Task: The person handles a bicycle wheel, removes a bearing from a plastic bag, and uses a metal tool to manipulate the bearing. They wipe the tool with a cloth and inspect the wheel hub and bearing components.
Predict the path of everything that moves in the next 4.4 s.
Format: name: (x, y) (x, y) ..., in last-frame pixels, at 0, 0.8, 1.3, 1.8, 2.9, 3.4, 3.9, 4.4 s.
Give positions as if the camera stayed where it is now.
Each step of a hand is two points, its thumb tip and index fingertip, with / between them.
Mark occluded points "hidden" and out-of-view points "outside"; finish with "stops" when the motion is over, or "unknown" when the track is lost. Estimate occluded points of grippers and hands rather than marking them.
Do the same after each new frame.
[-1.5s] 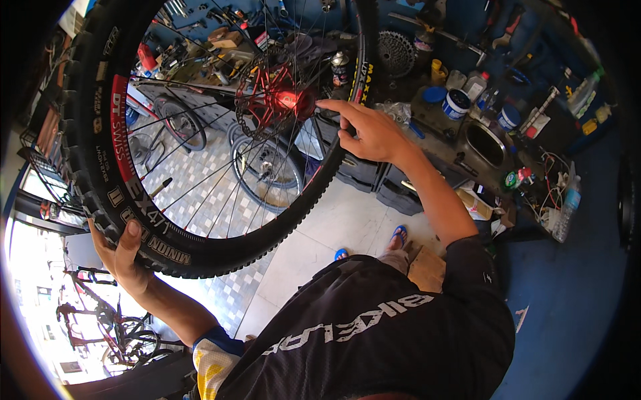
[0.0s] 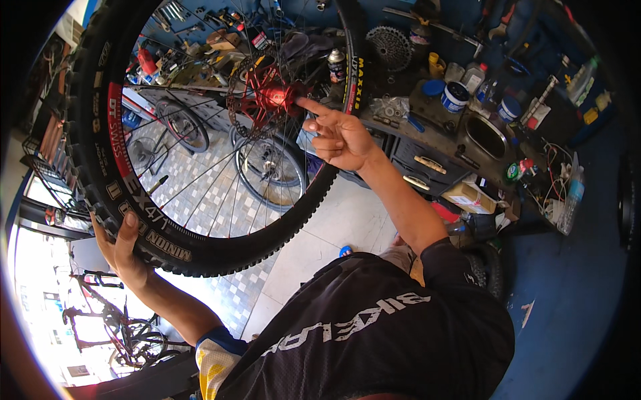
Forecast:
bicycle wheel with red hub and knobby black tire: (230, 105) (228, 108) (228, 108) (229, 109) (240, 106) (227, 118) (236, 113) (234, 114)
left hand: (130, 214)/(105, 187) (132, 217)/(108, 191) (132, 217)/(107, 191) (128, 217)/(110, 192) (115, 229)/(102, 216) (97, 250)/(93, 239) (106, 238)/(94, 228) (115, 231)/(96, 219)
right hand: (322, 116)/(299, 100) (325, 117)/(302, 100) (323, 112)/(296, 99) (327, 123)/(299, 103) (448, 106)/(455, 88) (452, 111)/(456, 96) (387, 105)/(377, 76) (317, 140)/(305, 104)

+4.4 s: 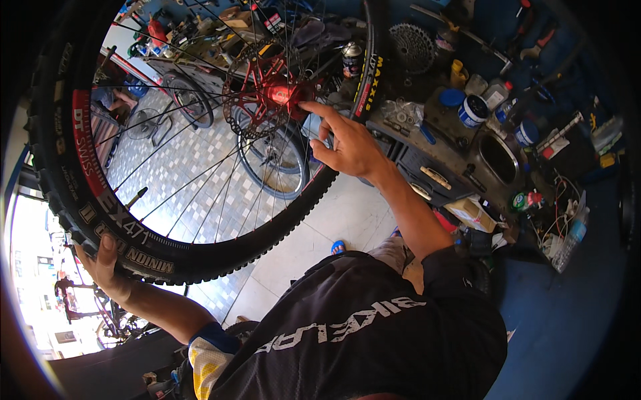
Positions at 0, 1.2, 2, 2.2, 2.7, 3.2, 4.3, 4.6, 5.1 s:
left hand: (100, 235)/(83, 217) (101, 238)/(85, 208) (91, 250)/(82, 230) (87, 255)/(79, 237) (98, 242)/(87, 218) (111, 240)/(88, 207) (117, 248)/(92, 213) (115, 242)/(91, 208) (113, 236)/(91, 204)
right hand: (316, 147)/(308, 105) (335, 119)/(313, 104) (458, 114)/(475, 109) (453, 113)/(471, 109) (429, 118)/(408, 88) (341, 121)/(308, 96) (346, 134)/(322, 104) (357, 109)/(315, 98) (346, 124)/(323, 98)

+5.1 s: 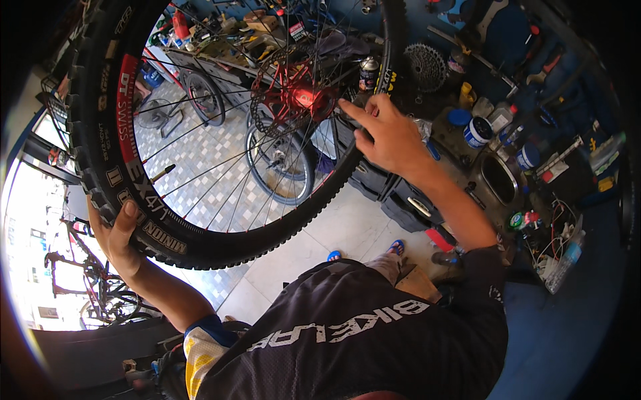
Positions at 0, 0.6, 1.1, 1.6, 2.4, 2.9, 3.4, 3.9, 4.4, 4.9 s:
bicycle wheel with red hub and knobby black tire: (252, 102) (251, 105) (252, 105) (249, 104) (251, 104) (249, 106) (247, 108) (246, 108) (239, 111) (193, 131)
left hand: (126, 201)/(106, 169) (130, 210)/(108, 176) (132, 217)/(110, 182) (134, 214)/(111, 177) (132, 208)/(112, 172) (133, 209)/(112, 174) (135, 209)/(114, 175) (134, 207)/(114, 173) (138, 209)/(115, 169) (151, 198)/(126, 164)
right hand: (361, 130)/(343, 103) (361, 129)/(334, 109) (352, 134)/(331, 105) (336, 140)/(324, 106) (356, 121)/(334, 109) (343, 128)/(333, 107) (348, 126)/(329, 116) (340, 138)/(328, 115) (357, 132)/(329, 103) (334, 138)/(321, 100)

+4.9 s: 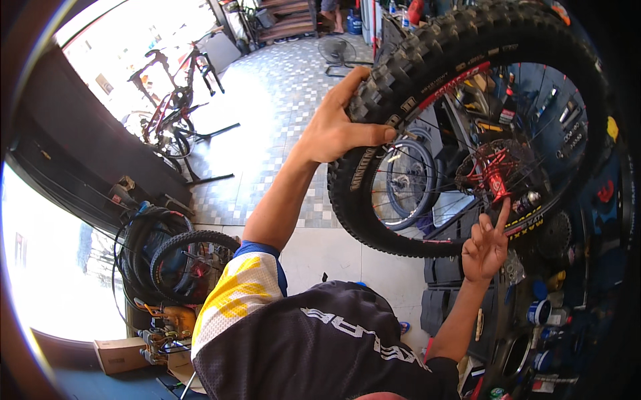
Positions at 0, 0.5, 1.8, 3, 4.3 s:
bicycle wheel with red hub and knobby black tire: (476, 145) (474, 144) (478, 154) (462, 151) (465, 154)
left hand: (392, 136)/(386, 84) (386, 134)/(379, 85) (384, 144)/(381, 90) (348, 123)/(347, 87) (349, 132)/(347, 88)
right hand: (498, 233)/(506, 198) (480, 228)/(496, 200) (513, 231)/(508, 207) (482, 227)/(489, 204) (478, 231)/(490, 205)

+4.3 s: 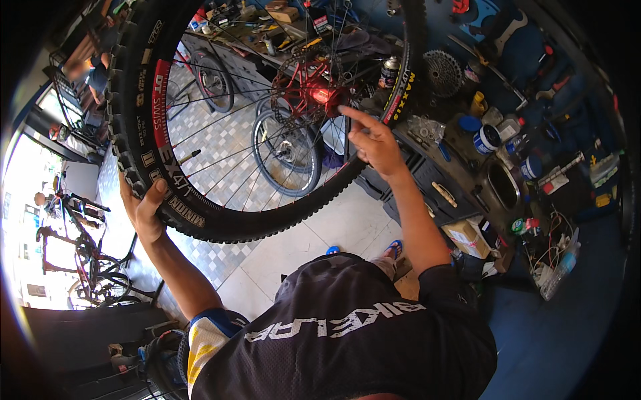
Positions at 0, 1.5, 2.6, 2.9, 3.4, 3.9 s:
bicycle wheel with red hub and knobby black tire: (277, 93) (282, 91) (307, 217) (310, 208) (328, 187) (328, 181)
left hand: (160, 182)/(140, 148) (153, 183)/(134, 145) (317, 204)/(319, 175) (312, 204)/(323, 183) (336, 177)/(345, 161) (323, 217)/(321, 204)
right hand: (350, 138)/(341, 109) (368, 172)/(364, 150) (415, 274)/(419, 277) (421, 294)/(427, 301) (427, 292)/(428, 294) (416, 266)/(419, 261)

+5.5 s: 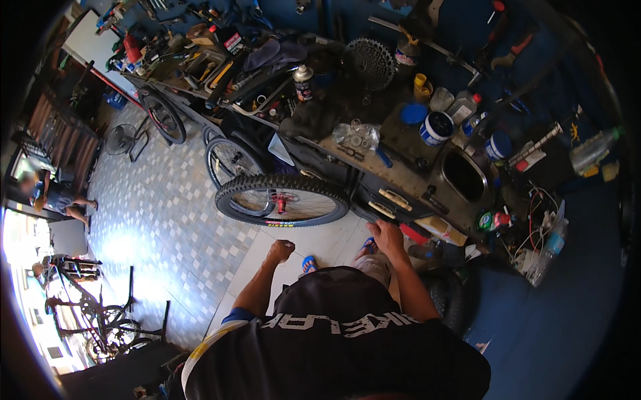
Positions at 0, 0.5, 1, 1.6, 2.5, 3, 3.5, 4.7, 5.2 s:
small round metal bearing: hidden hidden hidden hidden hidden hidden (424, 210) (444, 192) (428, 191)
left hand: (294, 246)/(293, 246) (315, 202)/(313, 197) (282, 212)/(281, 208) (264, 202)/(264, 200) (341, 169)/(344, 163) (362, 147)/(366, 139) (423, 207)/(420, 204) (440, 190)/(443, 189) (425, 189)/(427, 191)
right hand: (367, 223)/(376, 228) (385, 203)/(383, 194) (289, 135)/(290, 125) (307, 128)/(301, 111) (363, 218)/(366, 211) (378, 231)/(380, 227) (421, 217)/(436, 200) (504, 173)/(508, 173) (496, 167)/(505, 169)

